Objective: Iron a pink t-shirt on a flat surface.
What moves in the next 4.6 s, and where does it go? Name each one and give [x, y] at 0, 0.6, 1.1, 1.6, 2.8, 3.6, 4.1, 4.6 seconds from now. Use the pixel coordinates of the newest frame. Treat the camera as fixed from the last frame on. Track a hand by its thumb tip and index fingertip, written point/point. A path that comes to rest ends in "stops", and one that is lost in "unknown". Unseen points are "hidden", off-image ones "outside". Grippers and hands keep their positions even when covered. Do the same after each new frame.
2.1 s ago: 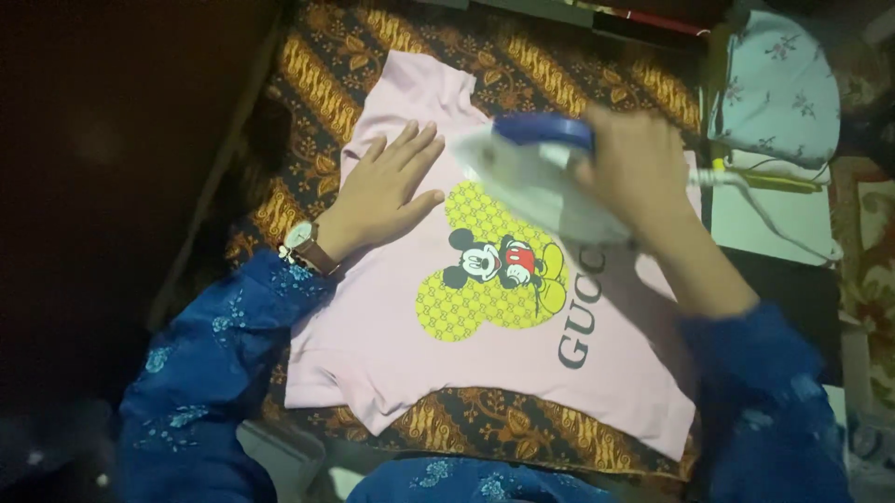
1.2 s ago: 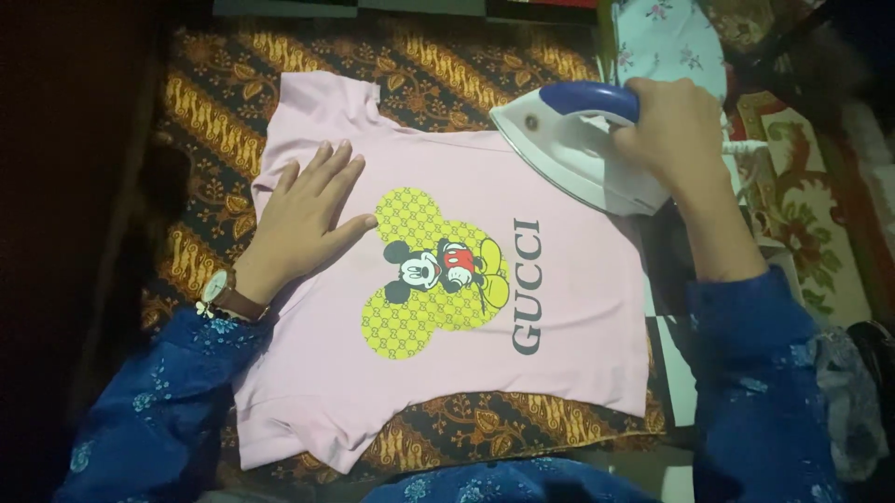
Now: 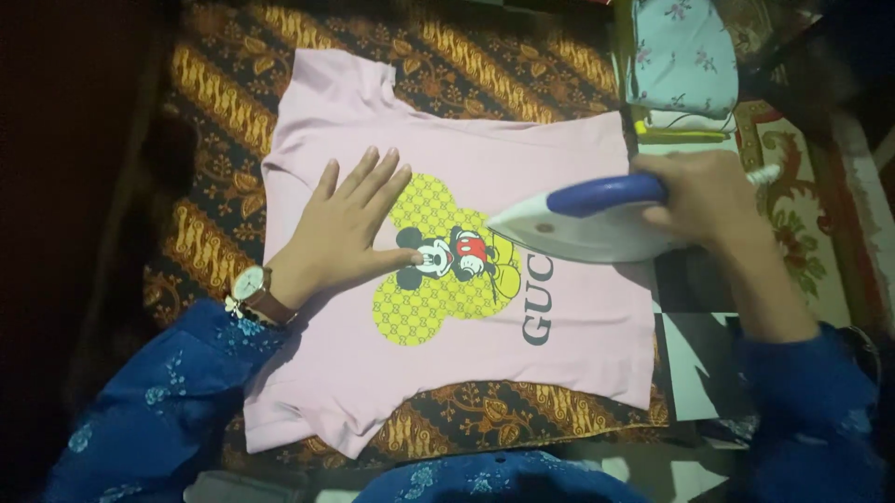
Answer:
white iron with blue handle: [594, 221] [632, 180] [563, 197] [583, 284] [533, 242] [602, 145] [555, 258] [496, 285]
left hand: [416, 260]/[401, 167] [415, 263]/[400, 169] [413, 264]/[399, 169] [417, 265]/[402, 172] [410, 247]/[400, 174] [413, 243]/[404, 169] [377, 213]/[373, 150] [334, 197]/[363, 148]
right hand: [636, 204]/[631, 174] [667, 171]/[677, 129] [594, 188]/[598, 165] [627, 275]/[631, 259] [586, 230]/[575, 211] [642, 139]/[653, 114] [603, 247]/[610, 227] [547, 280]/[535, 252]

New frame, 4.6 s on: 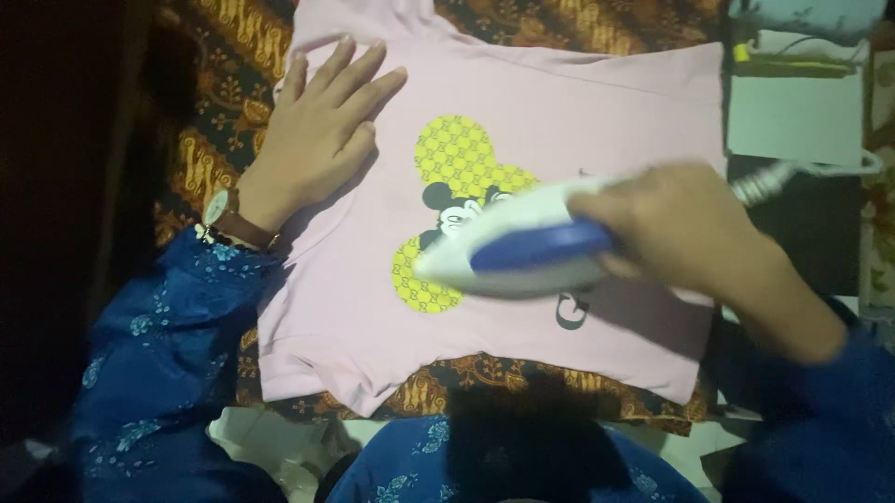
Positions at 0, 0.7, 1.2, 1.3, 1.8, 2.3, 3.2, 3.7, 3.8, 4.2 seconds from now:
white iron with blue handle: [534, 245] [502, 282] [426, 268] [478, 300] [541, 185] [554, 142] [551, 164] [414, 235] [393, 240] [446, 300]
left hand: [362, 129]/[398, 73] [350, 134]/[385, 89] [367, 140]/[385, 92] [373, 143]/[385, 92] [400, 160]/[396, 81] [401, 159]/[392, 76] [379, 146]/[385, 71] [372, 145]/[382, 75] stops
right hand: [593, 245]/[585, 211] [555, 283]/[533, 250] [484, 268]/[467, 232] [533, 304]/[509, 267] [589, 170]/[596, 137] [600, 122]/[602, 90] [598, 151]/[590, 110] [475, 231]/[474, 200] [458, 231]/[453, 203] [500, 285]/[486, 268]

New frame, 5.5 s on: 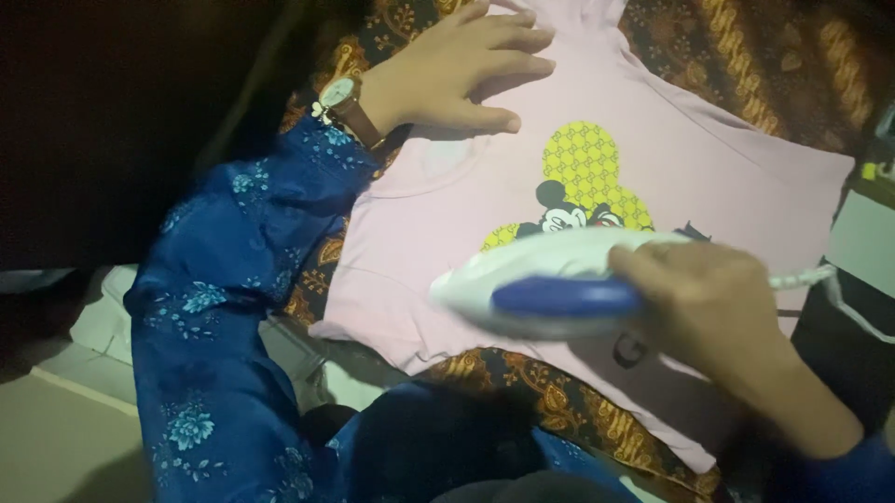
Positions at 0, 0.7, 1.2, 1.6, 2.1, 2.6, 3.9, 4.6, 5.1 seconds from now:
white iron with blue handle: [562, 286] [598, 246] [470, 231] [572, 330] [683, 298] [579, 105] [776, 215] [707, 332] [740, 245]
left hand: [510, 131]/[541, 68] [411, 359]/[429, 343] [411, 358]/[427, 343] [410, 365]/[425, 355] [564, 281]/[577, 254] [549, 274]/[576, 246] [566, 253]/[591, 167] [571, 256]/[602, 170] [565, 256]/[593, 170]
right hand: [618, 296]/[614, 267] [646, 248]/[670, 228] [516, 232]/[519, 203] [613, 355]/[609, 314] [732, 322]/[760, 296] [628, 98]/[642, 69] [828, 222]/[861, 197] [765, 352]/[789, 340] [805, 257]/[815, 229]

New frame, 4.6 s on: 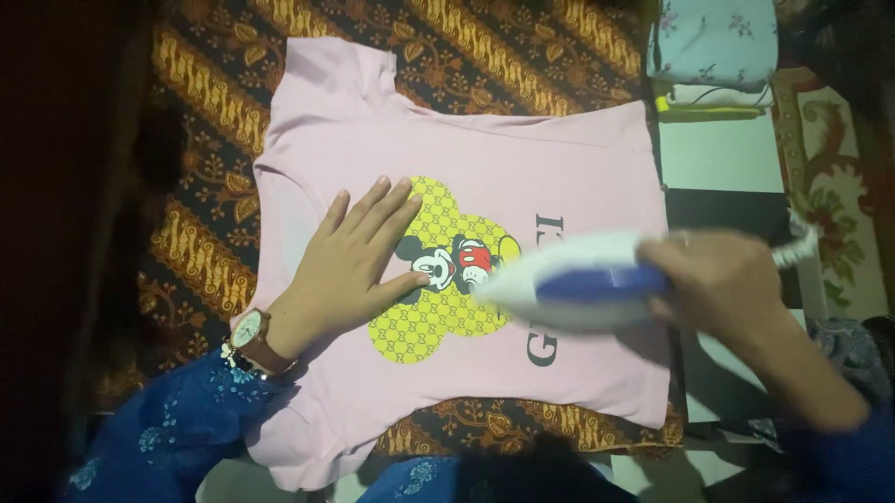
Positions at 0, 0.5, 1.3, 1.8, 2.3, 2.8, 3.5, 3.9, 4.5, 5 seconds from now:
white iron with blue handle: [590, 282] [579, 194] [457, 190] [552, 323] [456, 221] [484, 318] [376, 362] [383, 363] [584, 243] [650, 359]
left hand: [427, 281]/[415, 196] [423, 283]/[409, 198] [348, 212]/[338, 158] [338, 207]/[336, 150] [325, 209]/[327, 157] [318, 208]/[322, 157] [320, 213]/[322, 162] [321, 213]/[324, 162] [411, 272]/[419, 204] [420, 266]/[436, 203]
right hand: [642, 277]/[650, 259] [629, 182]/[624, 155] [502, 179]/[506, 147] [599, 339]/[588, 304] [505, 208]/[507, 178] [521, 327]/[508, 288] [410, 370]/[416, 333] [440, 356]/[420, 329] [644, 237]/[646, 214] [685, 369]/[680, 343]

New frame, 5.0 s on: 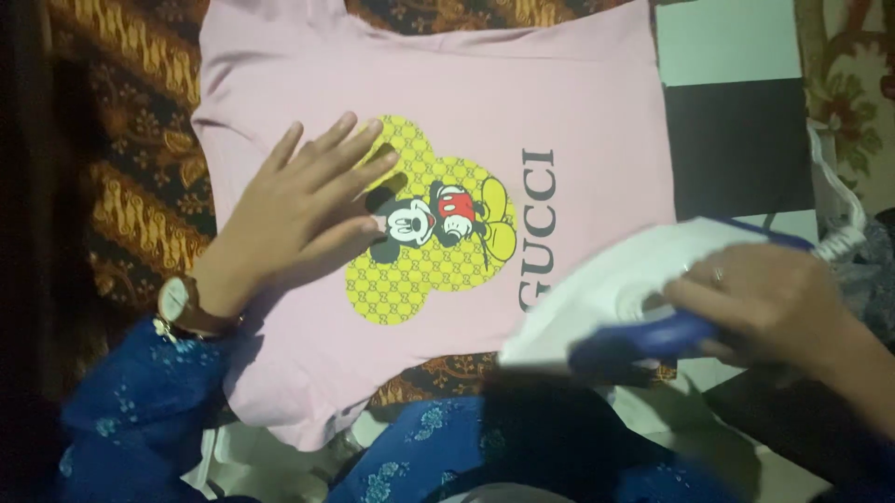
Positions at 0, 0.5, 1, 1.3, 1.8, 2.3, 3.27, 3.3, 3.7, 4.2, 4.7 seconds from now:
white iron with blue handle: [636, 307] [618, 85] [443, 95] [468, 130] [308, 100] [354, 106] [564, 184] [546, 176] [508, 119] [576, 205] [585, 162]
left hand: [376, 227]/[388, 154] [377, 240]/[382, 156] [377, 248]/[347, 128] [373, 250]/[340, 127] [356, 262]/[374, 236] [366, 270]/[361, 255] [376, 241]/[356, 147] [376, 241]/[356, 147] [379, 245]/[360, 151] [374, 239]/[381, 162] [379, 237]/[384, 165]
right hand: [673, 315]/[667, 289] [665, 64]/[674, 17] [488, 77]/[476, 35] [502, 107]/[498, 76] [345, 64]/[339, 39] [389, 76]/[387, 45] [606, 169]/[619, 143] [587, 159]/[600, 128] [549, 99]/[562, 65] [639, 183]/[646, 161] [630, 153]/[635, 114]

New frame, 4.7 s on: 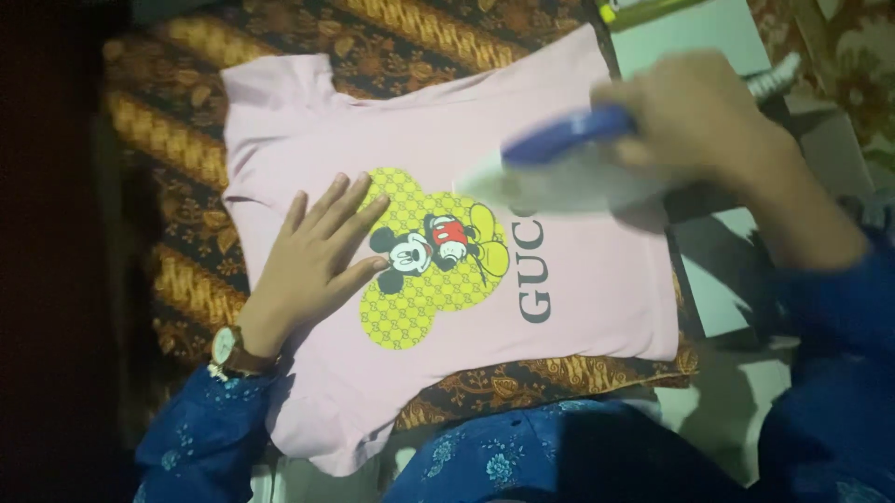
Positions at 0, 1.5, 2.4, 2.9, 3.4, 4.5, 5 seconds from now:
white iron with blue handle: [573, 165] [549, 249] [547, 268] [466, 229] [521, 182] [451, 135] [534, 264]
left hand: [387, 261]/[384, 195] [385, 259]/[384, 189] [366, 244]/[369, 181] [333, 220]/[330, 160] [348, 228]/[332, 164] [347, 229]/[324, 161] [343, 224]/[323, 159]
right hand: [614, 151]/[613, 114] [586, 247]/[590, 220] [591, 276]/[582, 239] [518, 215]/[509, 184] [565, 166]/[571, 141] [493, 116]/[483, 91] [569, 246]/[576, 229]

